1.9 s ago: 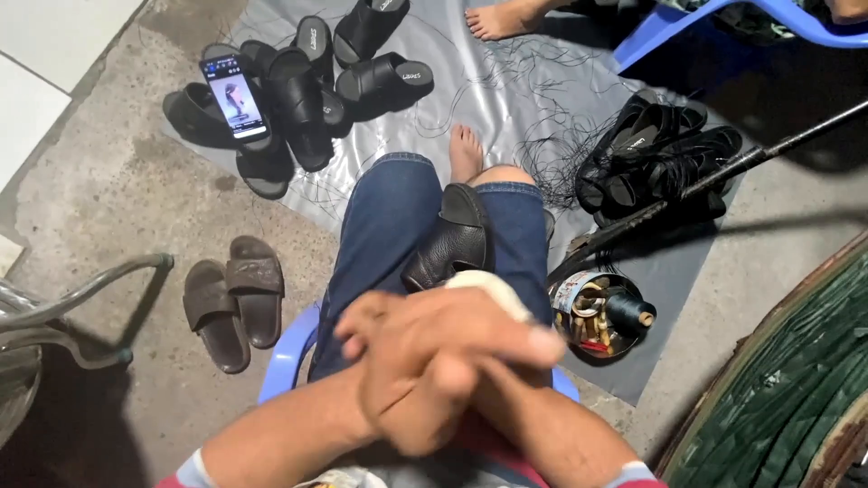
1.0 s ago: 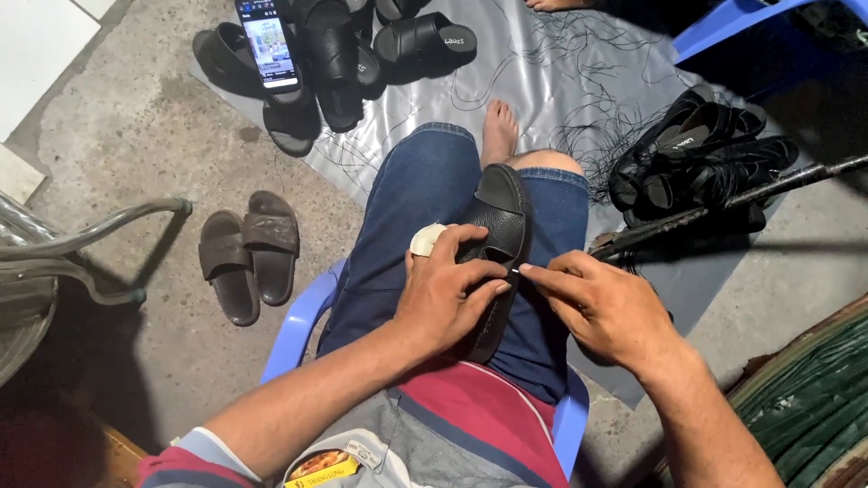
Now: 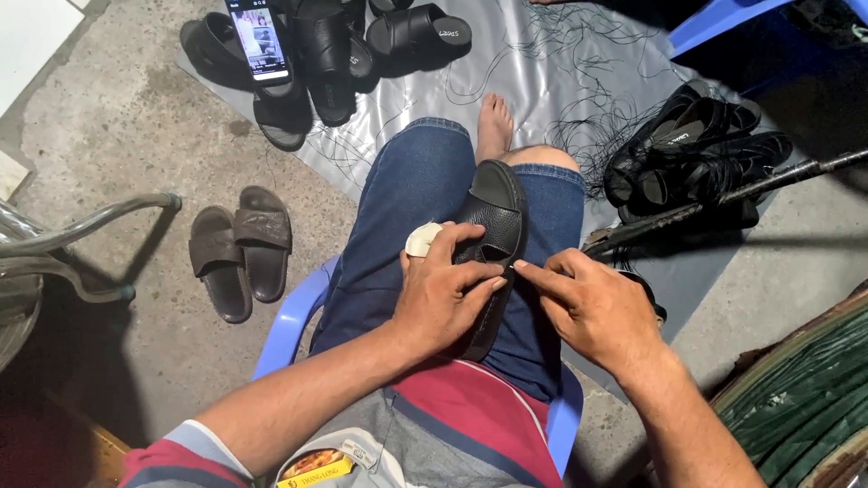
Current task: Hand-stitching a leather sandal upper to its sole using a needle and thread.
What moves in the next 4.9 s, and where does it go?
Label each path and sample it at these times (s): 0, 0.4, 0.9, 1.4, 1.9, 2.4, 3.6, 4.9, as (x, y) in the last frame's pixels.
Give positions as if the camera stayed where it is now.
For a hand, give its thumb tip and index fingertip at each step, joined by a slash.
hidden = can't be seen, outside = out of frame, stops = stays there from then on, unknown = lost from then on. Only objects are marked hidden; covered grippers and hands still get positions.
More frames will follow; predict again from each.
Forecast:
brass-handled stitching awl: (540, 275) (534, 278) (530, 273) (530, 274) (531, 274) (532, 275) (539, 276) (521, 283)
black stitching thread: hidden hidden hidden hidden hidden (480, 269) (514, 266) (445, 279)
right hand: (544, 295)/(520, 275) (539, 296)/(521, 273) (535, 282)/(519, 269) (534, 282)/(520, 269) (527, 282)/(516, 269) (530, 285)/(514, 271) (530, 284)/(518, 267) (504, 284)/(489, 271)

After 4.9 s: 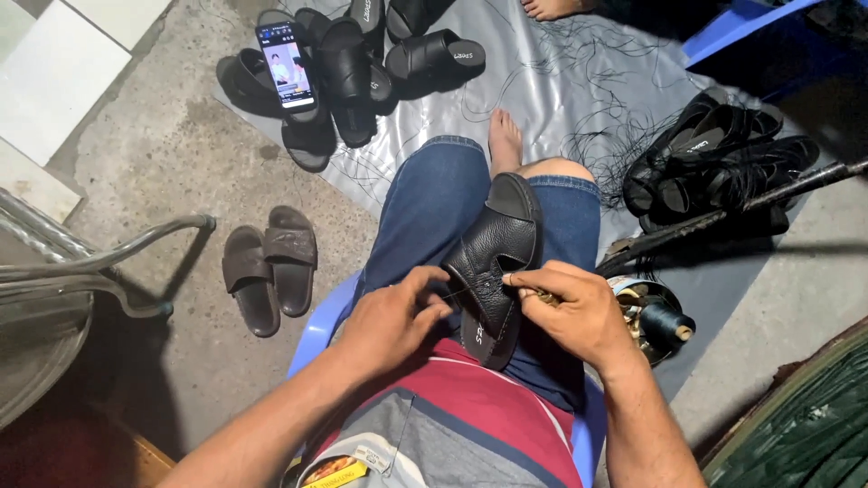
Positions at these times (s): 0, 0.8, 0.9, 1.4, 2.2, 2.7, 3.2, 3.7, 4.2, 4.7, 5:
black leather sandal: (494, 268) (501, 275) (501, 275) (510, 279) (511, 267) (509, 266) (500, 269) (500, 269) (505, 264) stops
brass-handled stitching awl: (538, 291) (843, 309) (732, 279) (579, 283) (586, 288) (581, 290) (617, 260) (567, 285) (560, 282) stops
black stitching thread: (464, 289) (630, 310) (604, 293) (573, 266) (542, 276) (531, 269) (558, 259) (416, 258) hidden hidden hidden
left hand: (443, 307)/(442, 274) (431, 286)/(430, 286) (446, 302)/(442, 300) (453, 339)/(457, 347) (524, 298)/(505, 264) (503, 276)/(514, 265) (414, 236)/(428, 251) (329, 224)/(316, 201) (523, 285)/(516, 274) (524, 286)/(523, 279) (522, 284)/(523, 278)
right hand: (521, 293)/(507, 280) outside/(855, 245) (741, 268)/(741, 237) (551, 277)/(550, 269) (549, 278)/(542, 267) (549, 278)/(541, 269) (596, 278)/(579, 248) (575, 298)/(548, 270) (569, 299)/(537, 274) (559, 305)/(538, 274) (561, 296)/(540, 269)

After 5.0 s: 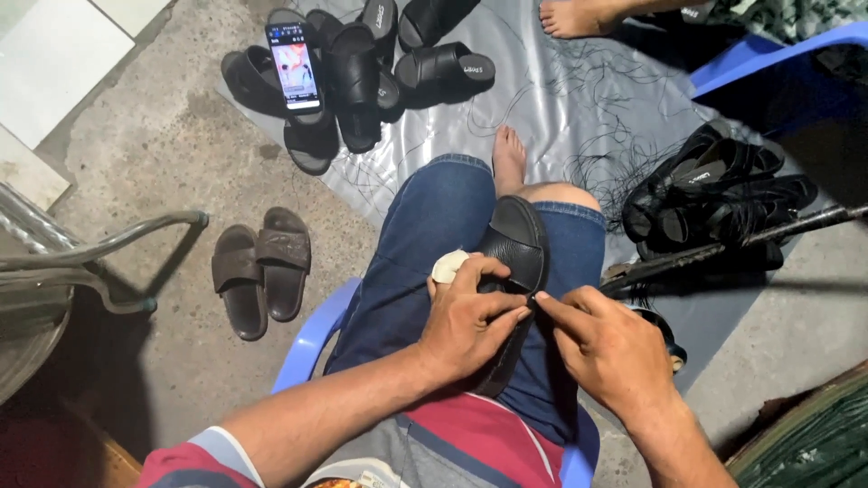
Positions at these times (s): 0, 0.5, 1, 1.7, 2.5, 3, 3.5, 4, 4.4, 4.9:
brass-handled stitching awl: (556, 309) (556, 305) (554, 308) (555, 317) (550, 309) (610, 309) (603, 321) (603, 320) (537, 329) (538, 317)
black stitching thread: hidden hidden hidden hidden (519, 293) (556, 295) (543, 306) (546, 316) (480, 302) (480, 304)
left hand: (523, 312)/(524, 305) (521, 312)/(521, 307) (520, 315)/(520, 308) (478, 328)/(478, 335) (501, 299)/(500, 277) (516, 296)/(513, 283) (491, 312)/(495, 280) (483, 317)/(503, 284) (450, 307)/(451, 262) (466, 351)/(478, 288)
right hand: (561, 326)/(541, 296) (561, 315)/(538, 295) (550, 313)/(534, 296) (546, 326)/(532, 301) (547, 322)/(531, 304) (609, 338)/(576, 302) (560, 318)/(560, 308) (581, 310)/(570, 328) (514, 326)/(501, 312) (513, 313)/(504, 302)

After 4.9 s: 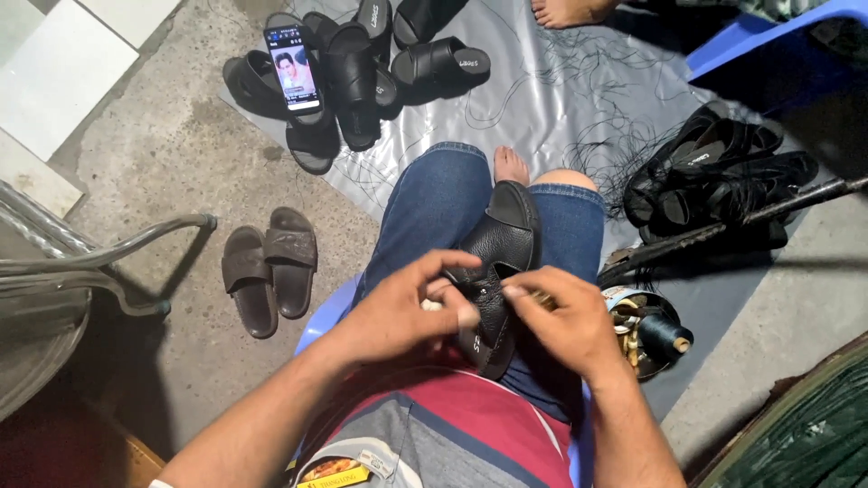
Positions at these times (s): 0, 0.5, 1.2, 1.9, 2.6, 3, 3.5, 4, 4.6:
brass-handled stitching awl: (538, 296) (848, 322) (578, 290) (582, 296) (608, 270) (578, 291) (561, 286) stops
black stitching thread: (481, 285) (598, 296) (562, 271) (534, 276) (554, 264) (409, 260) hidden hidden hidden
left hand: (469, 327)/(479, 269) (425, 282)/(423, 278) (460, 320)/(476, 334) (514, 282)/(512, 268) (448, 250)/(457, 246) (308, 228)/(311, 213) (512, 289)/(510, 268) (505, 292)/(500, 285) (503, 297)/(503, 277)
right hand: (514, 293)/(505, 283) outside (550, 283)/(549, 277) (550, 280)/(541, 273) (587, 281)/(573, 264) (578, 301)/(558, 273) (569, 301)/(548, 281) (566, 300)/(542, 280) (569, 301)/(541, 277)

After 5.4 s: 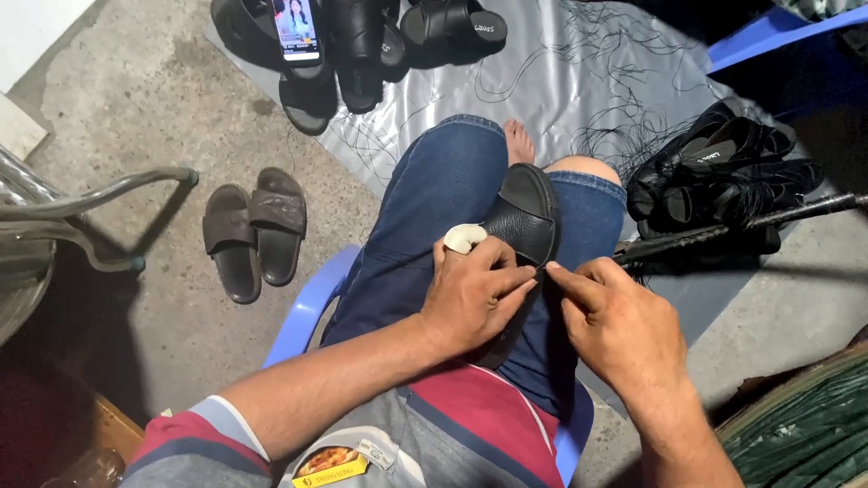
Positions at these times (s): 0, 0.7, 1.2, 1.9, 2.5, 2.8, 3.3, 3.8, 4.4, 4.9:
black leather sandal: (517, 255) (513, 252) (515, 256) (523, 262) (523, 265) (524, 264) (517, 268) (519, 273) (516, 247) (512, 251)
brass-handled stitching awl: (567, 282) (564, 275) (563, 279) (570, 282) (574, 277) (573, 277) (621, 286) (611, 296) (613, 282) (548, 292)
black stitching thread: hidden hidden hidden (552, 279) (537, 264) (538, 263) (570, 271) (555, 281) (548, 274) (510, 270)
left hand: (526, 286)/(529, 278) (522, 285)/(528, 277) (519, 284)/(523, 276) (545, 281)/(556, 271) (509, 272)/(518, 249) (510, 269)/(518, 248) (528, 266)/(524, 253) (527, 289)/(519, 262) (508, 286)/(510, 259) (509, 290)/(510, 264)
right hand: (569, 299)/(551, 276) (561, 284)/(547, 270) (558, 283)/(547, 266) (566, 286)/(552, 269) (563, 286)/(549, 269) (560, 286)/(548, 270) (632, 317)/(592, 279) (570, 288)/(570, 279) (585, 265)/(575, 285) (523, 288)/(519, 266)

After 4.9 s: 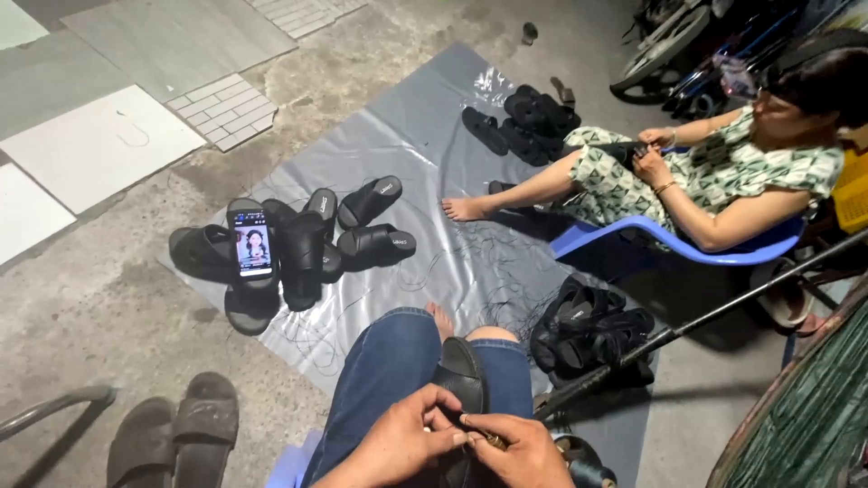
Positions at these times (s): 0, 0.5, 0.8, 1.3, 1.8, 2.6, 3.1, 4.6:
black leather sandal: (457, 404) (461, 429) (457, 427) (464, 423) (467, 421) (466, 427) (459, 431) (467, 422)
brass-handled stitching awl: (491, 438) (712, 408) (696, 407) (522, 423) (524, 423) (535, 441) (550, 416) (512, 421)
black stitching thread: (458, 423) (601, 390) (611, 426) (499, 411) (501, 408) (492, 431) (326, 416) hidden
left hand: (462, 438)/(458, 416) (433, 420)/(440, 418) (443, 443)/(435, 440) (463, 454)/(453, 455) (484, 435)/(466, 412) (480, 445)/(482, 413) (170, 369)/(155, 360) (477, 434)/(474, 425)
right hand: (471, 438)/(464, 420) (702, 379)/(697, 386) (695, 392)/(683, 380) (498, 421)/(496, 412) (499, 420)/(492, 412) (509, 439)/(503, 439) (552, 424)/(532, 399) (519, 432)/(496, 416)

